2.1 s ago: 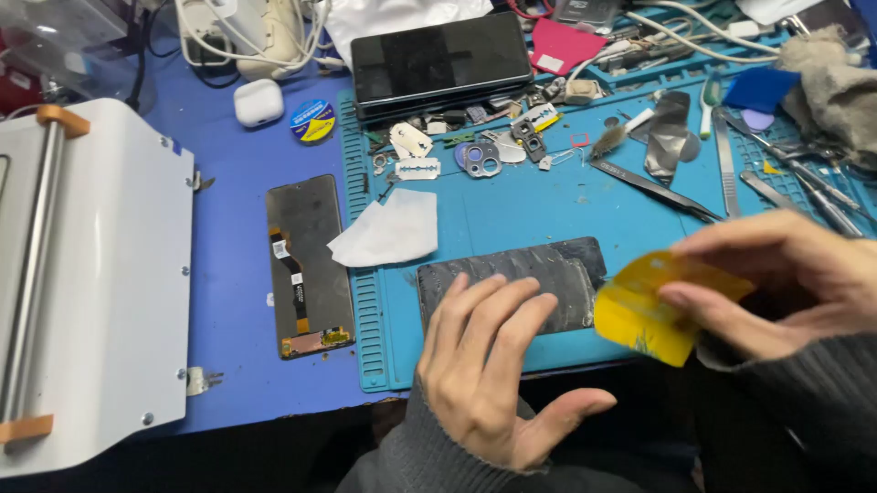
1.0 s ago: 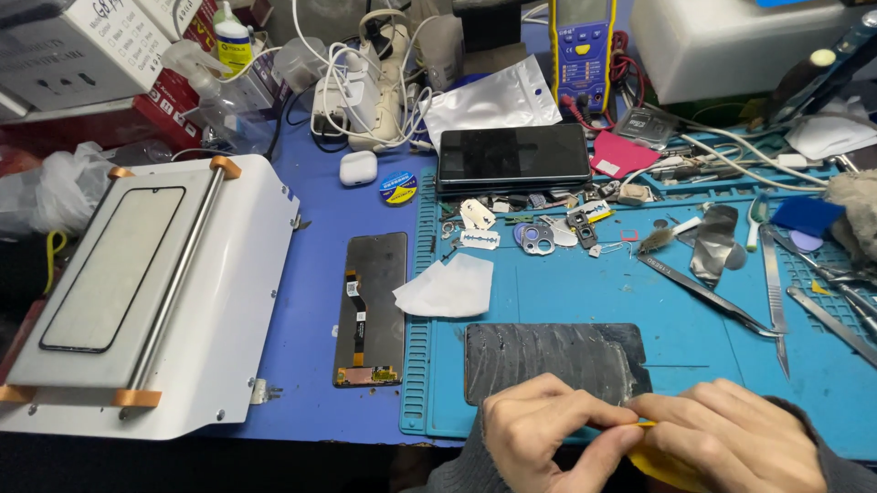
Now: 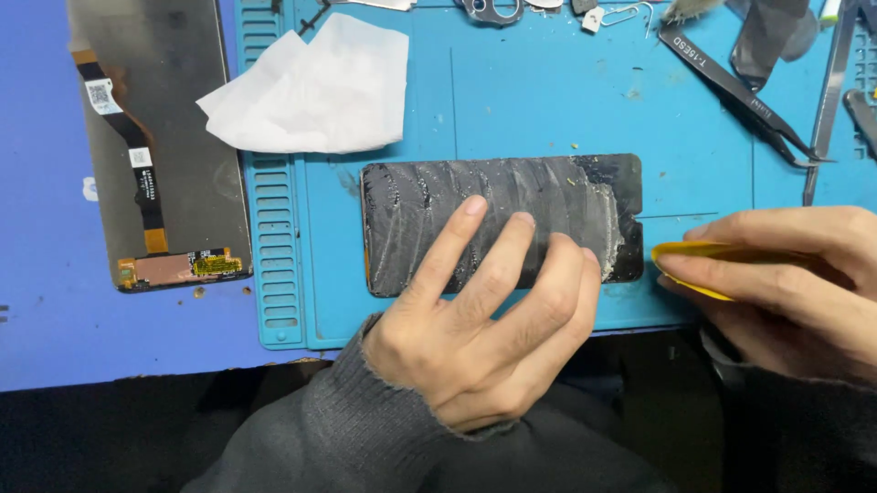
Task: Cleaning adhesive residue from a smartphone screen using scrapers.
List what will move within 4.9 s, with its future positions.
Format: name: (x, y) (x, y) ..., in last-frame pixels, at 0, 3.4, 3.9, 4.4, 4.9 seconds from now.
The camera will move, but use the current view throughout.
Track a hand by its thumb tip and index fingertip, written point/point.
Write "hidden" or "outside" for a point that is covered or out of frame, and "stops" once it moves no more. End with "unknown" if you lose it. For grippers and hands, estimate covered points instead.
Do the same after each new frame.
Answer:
yellow plastic scraper card: (713, 260) hidden hidden (764, 278) (719, 268)
left hand: (585, 258)/(585, 259) (540, 244)/(554, 273) (544, 233)/(556, 271) (567, 244)/(562, 270) (561, 238)/(560, 260)

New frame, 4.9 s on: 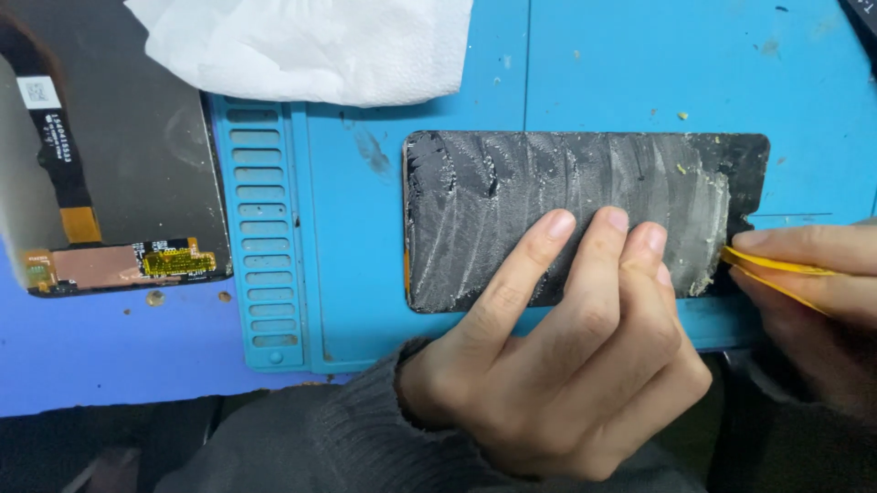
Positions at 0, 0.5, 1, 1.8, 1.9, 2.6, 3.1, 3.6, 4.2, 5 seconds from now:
yellow plastic scraper card: (781, 268) (793, 272) (793, 271) (791, 261) (789, 256) (789, 256) (787, 250) (780, 244) (765, 289) (678, 242)
left hand: (673, 255)/(656, 280) (667, 256)/(646, 300) (673, 260)/(645, 305) (672, 255)/(649, 305) (668, 253)/(651, 305) (671, 252)/(649, 290) (669, 252)/(652, 289) (670, 248)/(649, 289) (701, 295)/(666, 324) (657, 290)/(663, 248)
right hand: (759, 278)/(759, 277) (768, 276)/(766, 270) (766, 282)/(761, 269) (772, 269)/(763, 254) (771, 268)/(760, 258) (769, 274)/(754, 258) (778, 279)/(763, 256) (749, 256)/(754, 252) (739, 299)/(743, 277) (684, 278)/(666, 262)

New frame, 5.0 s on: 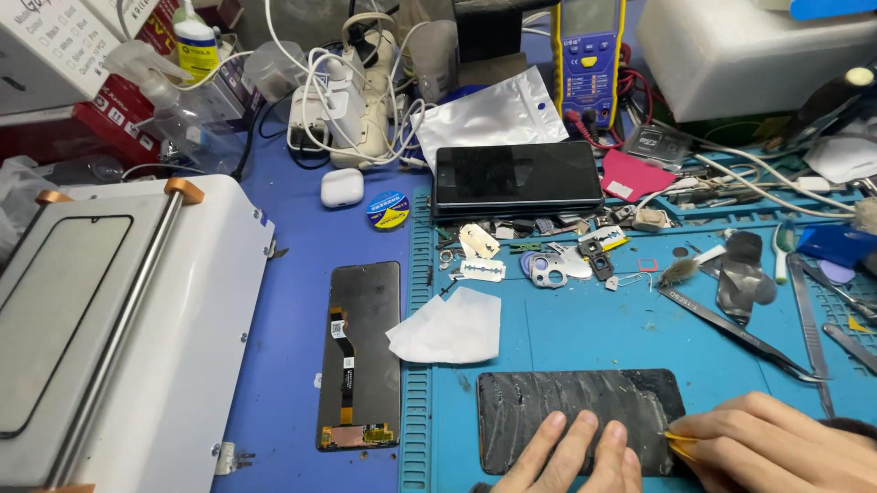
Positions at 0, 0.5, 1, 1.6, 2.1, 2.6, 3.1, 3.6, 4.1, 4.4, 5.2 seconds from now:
yellow plastic scraper card: (682, 445) (676, 459) (756, 445) (737, 450) (781, 456) (766, 455) (770, 458) (778, 447) (777, 451) (765, 449) (778, 451)
left hand: (636, 464)/(627, 434) (630, 459)/(625, 474) (620, 436)/(615, 452) (611, 431)/(610, 450) (602, 423)/(606, 446) (609, 424)/(608, 449) (611, 428)/(611, 454) (608, 424)/(613, 448) stops
right hand: (697, 475)/(681, 462) (687, 470)/(671, 449) (711, 445)/(712, 434) (713, 437)/(724, 447) (753, 447)/(752, 444) (735, 434)/(742, 451) (748, 450)/(751, 452) (769, 463)/(761, 452) (765, 462)/(752, 452) (747, 457)/(752, 459) (764, 452)/(748, 452)

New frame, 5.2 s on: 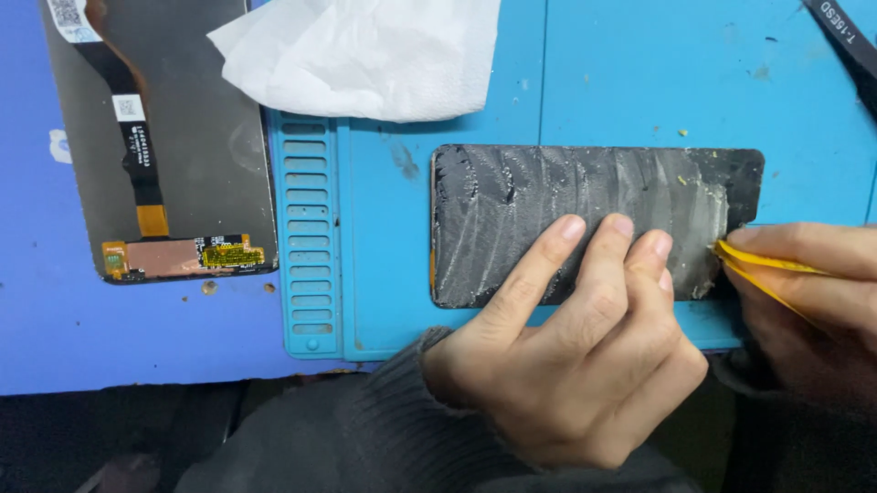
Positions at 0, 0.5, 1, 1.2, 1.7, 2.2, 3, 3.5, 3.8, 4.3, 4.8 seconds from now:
yellow plastic scraper card: (776, 266) (771, 257) (784, 269) (798, 266) (791, 276) (791, 277) (788, 280) (779, 278) (779, 279) (764, 267) (804, 275)
left hand: (677, 260)/(657, 296) (677, 259)/(658, 291) (676, 263)/(654, 298) (676, 270)/(654, 300) (667, 270)/(645, 303) (678, 271)/(658, 300) (685, 269)/(663, 297) (681, 283)/(658, 304) (680, 274)/(656, 303) stops
right hand: (756, 266)/(736, 265) (748, 263)/(728, 261) (759, 265)/(742, 261) (755, 250)/(749, 239) (751, 259)/(763, 264) (757, 259)/(762, 265) (748, 261)/(764, 266) (741, 264)/(761, 277) (755, 260)/(749, 266) (739, 248)/(733, 257) (759, 267)/(766, 262)

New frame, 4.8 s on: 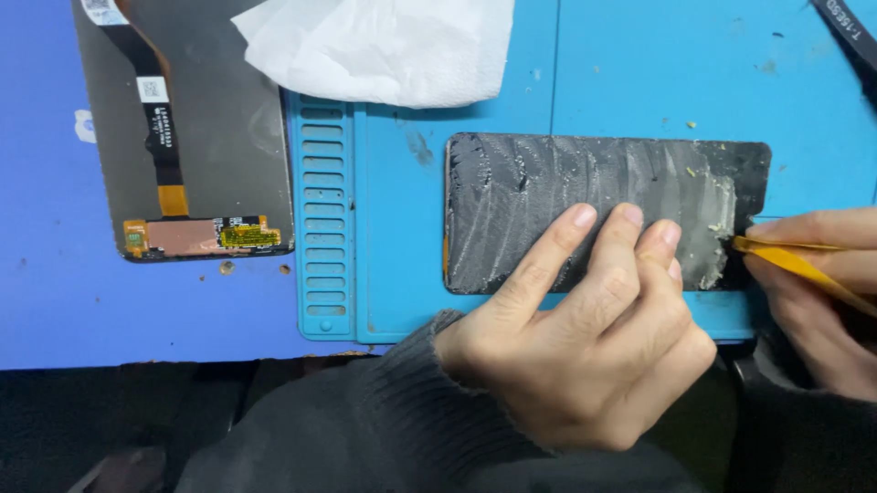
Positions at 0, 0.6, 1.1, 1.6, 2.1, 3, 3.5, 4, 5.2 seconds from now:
yellow plastic scraper card: (800, 266) (789, 256) (800, 263) (790, 265) (784, 257) (782, 257) (790, 260) (784, 264) (784, 243)
right hand: (757, 258)/(763, 254) (741, 238)/(760, 248) (754, 250)/(763, 251) (750, 245)/(763, 254) (741, 241)/(757, 254) (751, 243)/(749, 240) (746, 246)/(754, 253) (740, 254)/(765, 252) (755, 290)/(740, 252)

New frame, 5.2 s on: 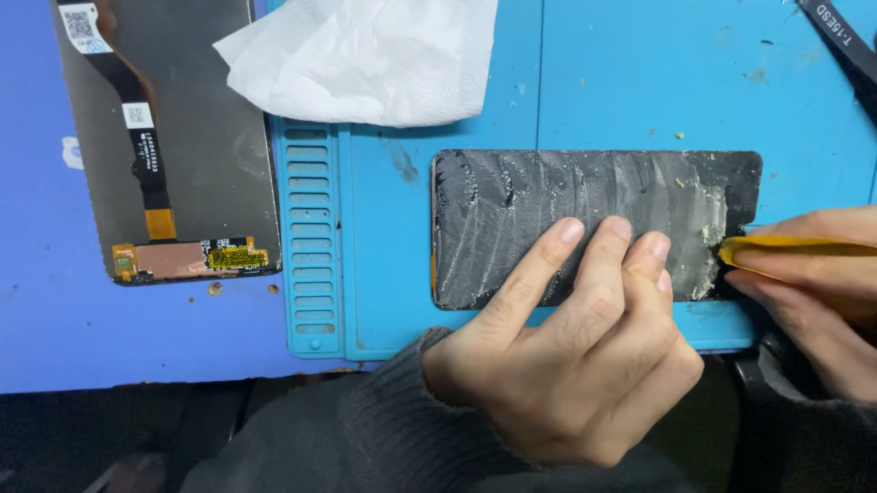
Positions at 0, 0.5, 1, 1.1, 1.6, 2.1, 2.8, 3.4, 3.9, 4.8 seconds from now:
yellow plastic scraper card: (787, 249) (793, 258) (766, 247) (780, 254) (778, 254) (776, 252) (756, 242) (782, 233) (781, 249) (780, 248)
right hand: (758, 296)/(742, 257) (769, 282)/(766, 256) (740, 262)/(741, 252) (749, 265)/(749, 253) (739, 265)/(752, 258) (748, 273)/(761, 258) (724, 260)/(748, 252) (762, 261)/(761, 241) (765, 268)/(748, 244) (763, 257)/(746, 247)

